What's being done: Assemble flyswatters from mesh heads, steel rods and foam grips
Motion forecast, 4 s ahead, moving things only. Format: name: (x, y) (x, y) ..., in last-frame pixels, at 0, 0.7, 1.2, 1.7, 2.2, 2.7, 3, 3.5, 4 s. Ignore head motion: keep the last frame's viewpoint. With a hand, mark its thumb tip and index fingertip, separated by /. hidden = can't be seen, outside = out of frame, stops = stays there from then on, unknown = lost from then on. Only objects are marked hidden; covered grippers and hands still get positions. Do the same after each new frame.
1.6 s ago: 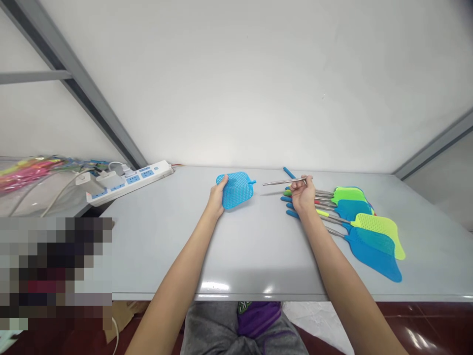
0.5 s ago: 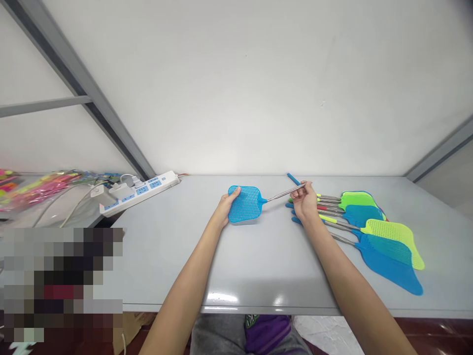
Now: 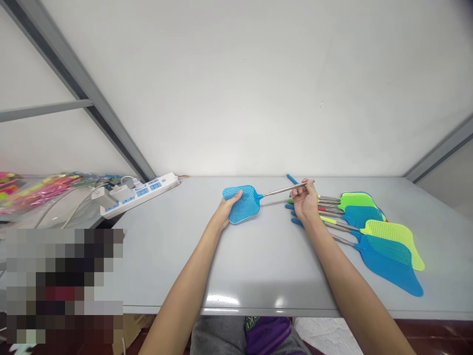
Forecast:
blue mesh swatter head: (242, 204) (254, 208) (276, 227) (275, 228) (275, 228) (271, 219) (262, 211) stops
steel rod: (287, 189) (298, 189) (314, 203) (314, 202) (315, 203) (312, 198) (300, 178) stops
assembled blue flyswatter: (358, 246) (358, 246) (358, 246) (358, 246) (358, 246) (358, 246) (358, 246) (354, 233) (353, 227)
left hand: (242, 193)/(247, 191) (255, 197)/(260, 196) (276, 214)/(276, 214) (275, 216)/(274, 216) (274, 214)/(274, 214) (270, 207)/(272, 206) (261, 200)/(263, 198) stops
right hand: (312, 179)/(306, 183) (318, 178)/(315, 182) (343, 179)/(343, 193) (348, 179)/(338, 192) (347, 179)/(339, 192) (346, 178)/(338, 187) (350, 192)/(329, 191) (381, 247)/(369, 234) (367, 233)/(359, 222)

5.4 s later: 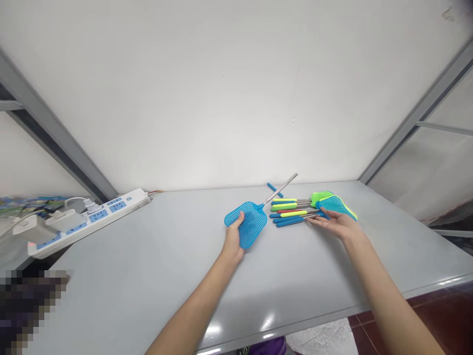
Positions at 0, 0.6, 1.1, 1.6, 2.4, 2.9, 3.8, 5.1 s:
blue mesh swatter head: (247, 223) (248, 223) (248, 224) (249, 225) (247, 224) (215, 216) (210, 224) (210, 224)
steel rod: (281, 189) (284, 190) (284, 192) (284, 192) (282, 192) (251, 203) (246, 205) (246, 205)
assembled blue flyswatter: (319, 212) (314, 202) (314, 203) (319, 202) (318, 200) (324, 205) (345, 199) (363, 205)
left hand: (246, 212)/(249, 210) (247, 212)/(250, 210) (247, 212)/(249, 210) (247, 213)/(249, 211) (246, 212)/(248, 209) (216, 204)/(212, 207) (293, 215)/(293, 211) (299, 219)/(294, 215)
right hand: (324, 213)/(317, 206) (329, 203)/(320, 192) (321, 200)/(312, 197) (327, 204)/(320, 198) (329, 196)/(322, 194) (335, 203)/(326, 203) (355, 198)/(351, 192) (376, 208)/(370, 201)

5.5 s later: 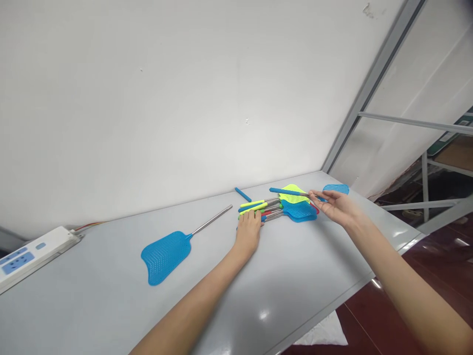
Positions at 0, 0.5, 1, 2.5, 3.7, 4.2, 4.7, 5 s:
blue mesh swatter head: (166, 256) (166, 256) (166, 256) (166, 256) (166, 256) (164, 258) (121, 297) (109, 299)
steel rod: (212, 220) (212, 220) (212, 220) (212, 220) (212, 220) (215, 220) (197, 245) (191, 249)
assembled blue flyswatter: (313, 195) (293, 184) (294, 185) (281, 198) (282, 203) (277, 204) (278, 208) (278, 208)
bunch of multicolored flyswatters: (280, 208) (279, 205) (279, 203) (273, 208) (274, 210) (270, 215) stops
left hand: (261, 221)/(259, 218) (260, 220)/(254, 209) (256, 211)/(253, 206) (252, 210)/(242, 206) (251, 214)/(242, 200) (208, 232)/(207, 222) (166, 265)/(166, 268) (157, 266)/(158, 269)
right hand: (323, 194)/(317, 188) (302, 182)/(303, 178) (304, 182)/(305, 177) (280, 198)/(279, 194) (289, 197)/(286, 195) (274, 190)/(272, 190) (239, 195)/(241, 194) (241, 197)/(243, 195)

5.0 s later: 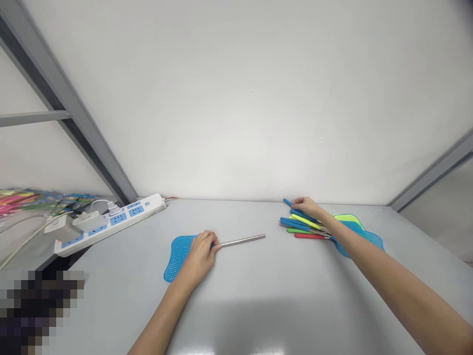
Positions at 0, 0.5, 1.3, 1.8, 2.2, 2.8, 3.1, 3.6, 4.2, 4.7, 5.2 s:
blue mesh swatter head: (183, 256) (186, 257) (194, 264) (197, 269) (198, 272) (200, 273) (201, 273) (202, 274) (201, 275) (203, 276) (205, 279)
steel rod: (242, 241) (243, 228) (253, 239) (254, 241) (259, 250) (262, 253) (262, 253) (262, 254) (258, 255) (258, 265) (262, 269)
blue foam grip: (290, 204) (293, 205) (290, 230) (291, 232) (301, 236) (298, 239) (297, 238) (297, 240) (287, 243) (290, 258) (289, 263)
left hand: (219, 245)/(219, 248) (216, 240)/(218, 243) (228, 248)/(227, 253) (240, 256)/(236, 254) (242, 260)/(238, 269) (244, 262)/(239, 271) (245, 262)/(237, 272) (246, 261)/(238, 273) (248, 265)/(240, 271) (252, 277)/(242, 277) (255, 277)/(246, 282)
right hand: (291, 208)/(293, 206) (301, 207)/(298, 201) (301, 228)/(295, 223) (303, 229)/(298, 225) (311, 231)/(307, 228) (310, 232)/(306, 229) (310, 232)/(306, 228) (309, 231)/(304, 228) (304, 229)/(294, 231) (306, 225)/(297, 227) (293, 231)/(287, 231)

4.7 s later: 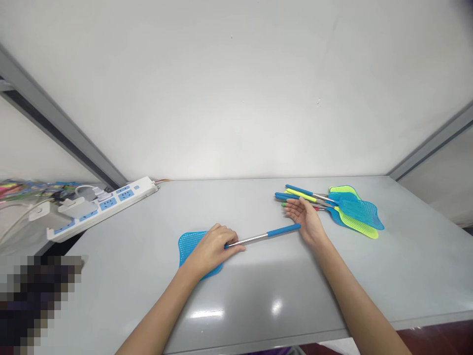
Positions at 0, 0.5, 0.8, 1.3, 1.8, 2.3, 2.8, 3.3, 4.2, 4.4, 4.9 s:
blue mesh swatter head: (197, 251) (200, 254) (197, 258) (202, 269) (200, 271) (201, 271) (199, 266) (195, 243) (192, 262) (192, 267) (194, 247)
steel rod: (253, 239) (255, 242) (254, 243) (256, 250) (254, 253) (254, 252) (251, 248) (246, 242) (248, 252) (249, 254) (245, 244)
blue foam grip: (284, 230) (283, 235) (282, 236) (282, 240) (276, 244) (273, 246) (275, 242) (270, 243) (269, 248) (268, 249) (266, 243)
left hand: (245, 249)/(236, 250) (248, 250)/(239, 254) (246, 249)/(238, 260) (252, 255)/(247, 265) (251, 255)/(247, 267) (252, 255)/(248, 265) (251, 251)/(250, 258) (245, 243)/(248, 248) (246, 255)/(245, 262) (245, 257)/(245, 263) (247, 244)/(244, 254)
right hand: (300, 198)/(290, 201) (287, 204)/(281, 205) (283, 206)/(278, 205) (278, 212)/(273, 210) (271, 217)/(266, 217) (269, 219)/(263, 218) (279, 209)/(269, 211) (271, 215)/(259, 221) (268, 221)/(259, 222) (266, 222)/(258, 222) (264, 220)/(256, 220)

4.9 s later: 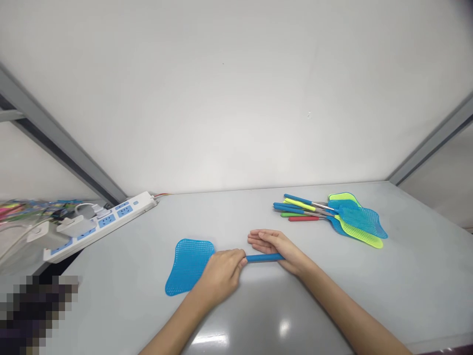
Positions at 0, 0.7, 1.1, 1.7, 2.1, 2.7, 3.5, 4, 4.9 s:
blue mesh swatter head: (191, 264) (198, 242) (203, 238) (204, 245) (202, 244) (204, 242) (202, 229) (199, 250) (211, 263)
steel rod: (244, 258) (242, 250) (239, 247) (240, 252) (240, 255) (239, 250) (240, 241) (243, 238) (262, 254)
blue foam grip: (265, 257) (263, 254) (266, 254) (270, 258) (270, 260) (271, 258) (270, 252) (271, 231) (294, 247)
left hand: (245, 258)/(242, 270) (238, 247)/(241, 239) (198, 224)/(191, 215) (195, 228)/(187, 218) (191, 229)/(183, 218) (194, 225)/(189, 216) (222, 238)/(227, 227) (229, 243)/(234, 242) (248, 260)/(253, 258)
right hand: (262, 233)/(254, 233) (258, 258)/(247, 251) (261, 257)/(249, 249) (262, 261)/(250, 252) (262, 260)/(250, 252) (260, 253)/(249, 249) (261, 245)/(250, 243) (273, 229)/(258, 231) (251, 250)/(253, 263)

